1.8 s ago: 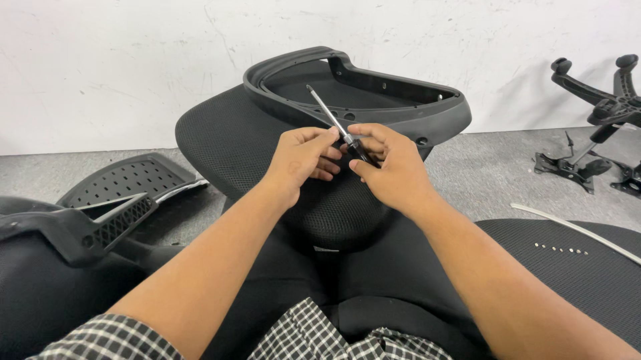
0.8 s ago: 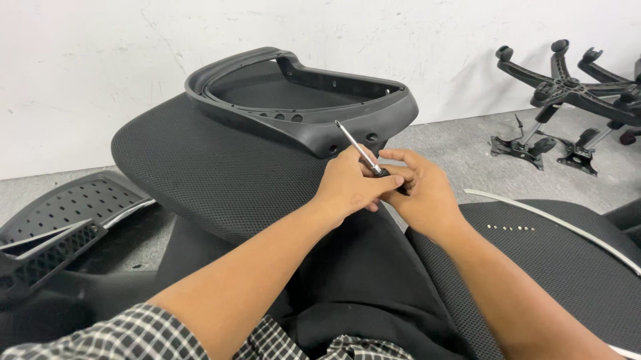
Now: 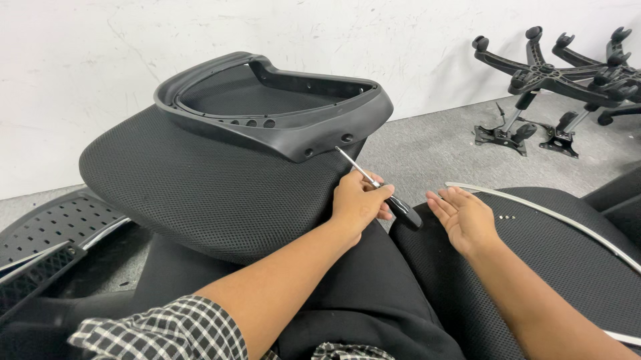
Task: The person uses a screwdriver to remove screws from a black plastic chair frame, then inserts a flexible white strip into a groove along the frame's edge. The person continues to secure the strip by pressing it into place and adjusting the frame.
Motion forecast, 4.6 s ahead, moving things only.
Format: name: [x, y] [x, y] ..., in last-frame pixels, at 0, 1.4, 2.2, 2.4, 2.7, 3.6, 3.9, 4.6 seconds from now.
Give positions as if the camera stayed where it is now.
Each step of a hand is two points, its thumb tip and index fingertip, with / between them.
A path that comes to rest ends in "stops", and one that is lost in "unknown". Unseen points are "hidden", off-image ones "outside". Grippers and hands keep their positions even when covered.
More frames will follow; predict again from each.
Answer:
black-handled screwdriver: [381, 189] [376, 191] [348, 154] [314, 141] [238, 140] [209, 143] stops
flexible white strip: [568, 220] [543, 126] [318, 40] [266, 58] [128, 111] [156, 128] [169, 100] [150, 124]
left hand: [391, 187]/[382, 183] [388, 193]/[380, 186] [355, 151]/[354, 146] [317, 131]/[319, 132] [230, 121]/[239, 127] [213, 107]/[215, 127] [215, 108]/[215, 130] [211, 103]/[220, 123]
right hand: [454, 191]/[450, 190] [419, 198]/[424, 181] [407, 203]/[397, 191] [403, 193]/[392, 184] [391, 153]/[377, 150] [358, 102]/[347, 98] stops

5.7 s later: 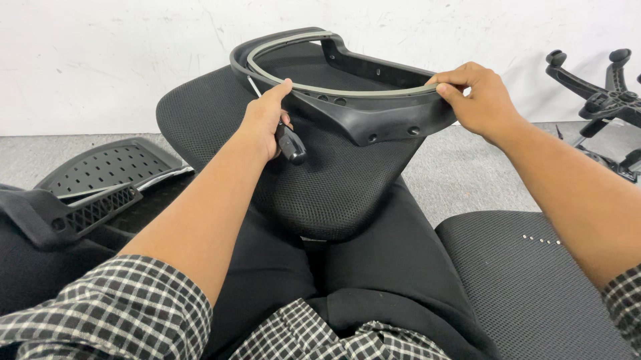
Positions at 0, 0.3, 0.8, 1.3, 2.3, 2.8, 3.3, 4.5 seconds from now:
black-handled screwdriver: [274, 118] [273, 118] [272, 120] [272, 126] [188, 130] [200, 114] [282, 113] [380, 78]
black plastic chair frame: [345, 84] [344, 84] [339, 82] [325, 83] [293, 109] [291, 107] [294, 110] [306, 108]
flexible white strip: [272, 79] [272, 79] [261, 82] [248, 84] [228, 88] [226, 81] [216, 74] [223, 97]
left hand: [287, 80]/[289, 104] [287, 82]/[284, 104] [285, 85]/[284, 101] [282, 89]/[282, 107] [209, 81]/[206, 106] [191, 66]/[204, 91] [260, 66]/[279, 92] [373, 103]/[367, 101]
right hand: [439, 89]/[429, 85] [439, 91]/[428, 87] [417, 98]/[409, 90] [399, 91]/[392, 87] [345, 139]/[344, 141] [351, 141]/[346, 135] [353, 142]/[346, 135] [423, 94]/[417, 82]

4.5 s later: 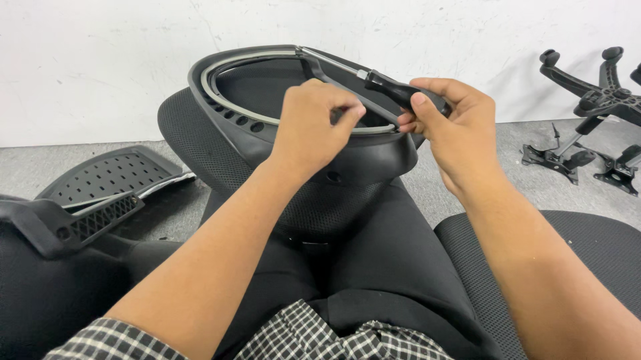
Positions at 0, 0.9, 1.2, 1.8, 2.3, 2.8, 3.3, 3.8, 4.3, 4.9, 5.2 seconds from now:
black-handled screwdriver: [373, 80] [382, 95] [384, 100] [377, 106] [356, 107] [349, 108] [350, 108] [356, 61] [362, 62] [382, 58] [386, 58]
black plastic chair frame: [301, 110] [299, 111] [299, 110] [294, 111] [282, 112] [277, 112] [273, 116] stops
flexible white strip: [217, 99] [218, 95] [217, 94] [216, 88] [211, 87] [212, 85] [211, 91] [205, 87] stops
left hand: [366, 104]/[360, 102] [383, 136]/[381, 138] [385, 140]/[383, 143] [376, 192]/[369, 147] [351, 194]/[353, 148] [335, 193]/[341, 146] [328, 186]/[333, 140] [329, 193]/[333, 143] [328, 195]/[331, 143] [330, 196]/[325, 142] [328, 188]/[321, 141]
right hand: [414, 95]/[409, 83] [423, 108]/[416, 102] [425, 113]/[419, 107] [421, 127]/[408, 128] [399, 127]/[384, 129] [394, 128]/[380, 135] [389, 127]/[364, 124] [356, 116]/[350, 96] [349, 113]/[349, 93] [358, 101]/[360, 85] [359, 96]/[361, 78]

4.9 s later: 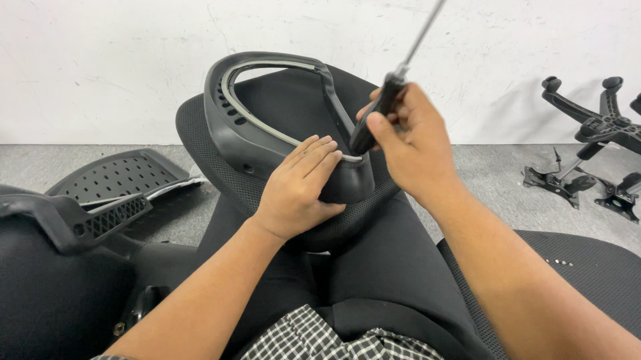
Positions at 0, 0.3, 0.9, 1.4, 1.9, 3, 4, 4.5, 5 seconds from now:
black-handled screwdriver: [397, 77] [401, 77] [405, 76] [393, 88] [393, 98] [386, 112] [395, 101] [369, 112] [346, 119]
black plastic chair frame: [286, 124] [287, 125] [287, 126] [287, 124] [287, 123] [304, 134] [313, 140] [346, 167] [338, 168]
flexible white strip: [227, 94] [229, 95] [232, 97] [233, 93] [232, 92] [235, 104] [236, 112] [264, 141] [259, 140]
left hand: [340, 204]/[339, 153] [338, 197]/[336, 152] [338, 197]/[334, 153] [337, 202]/[333, 153] [322, 194]/[301, 139] [361, 191]/[324, 166] [275, 134]/[269, 138] [304, 163]/[296, 167] [285, 165]/[279, 170]
right hand: [372, 116]/[374, 100] [375, 111]/[377, 95] [376, 111]/[380, 95] [373, 125]/[372, 111] [372, 134]/[369, 116] [369, 135]/[369, 123] [372, 108]/[371, 100] [346, 124]/[347, 116] [326, 135]/[331, 128]

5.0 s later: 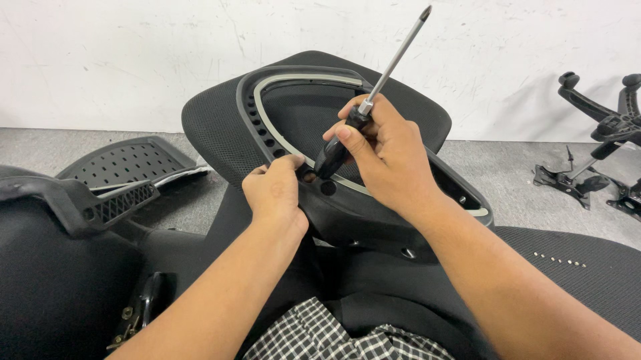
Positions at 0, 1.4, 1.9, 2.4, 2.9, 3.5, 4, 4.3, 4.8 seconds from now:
black-handled screwdriver: [363, 111] [339, 111] [342, 116] [348, 109] [342, 127] [333, 115] [318, 122] [362, 124] [374, 127]
left hand: [297, 157]/[289, 162] [288, 148]/[289, 164] [289, 152]/[292, 164] [289, 157]/[290, 163] [302, 171]/[301, 178] [312, 172]/[303, 178] [313, 175]/[300, 176] [311, 173]/[294, 173] [298, 169]/[278, 163]
right hand: [341, 127]/[346, 120] [320, 127]/[321, 114] [321, 130]/[326, 118] [323, 121]/[329, 108] [325, 140]/[327, 129] [313, 129]/[314, 119] [302, 140]/[304, 132] [342, 128]/[342, 122] [359, 126]/[352, 127]

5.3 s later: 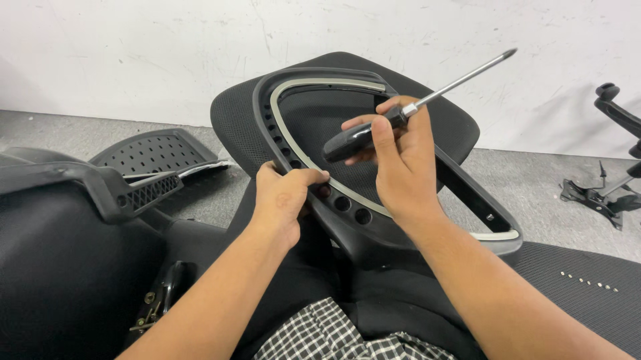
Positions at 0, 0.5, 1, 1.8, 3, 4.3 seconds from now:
black-handled screwdriver: [403, 114] [349, 109] [345, 113] [337, 109] [378, 111] [320, 112]
left hand: [323, 175]/[300, 163] [324, 176]/[300, 165] [325, 178]/[301, 165] [326, 176]/[300, 166] [303, 165]/[300, 163] [317, 179]/[306, 175]
right hand: [381, 117]/[380, 107] [327, 124]/[332, 112] [324, 125]/[330, 114] [315, 123]/[322, 111] [352, 120]/[356, 105] [298, 124]/[305, 110]

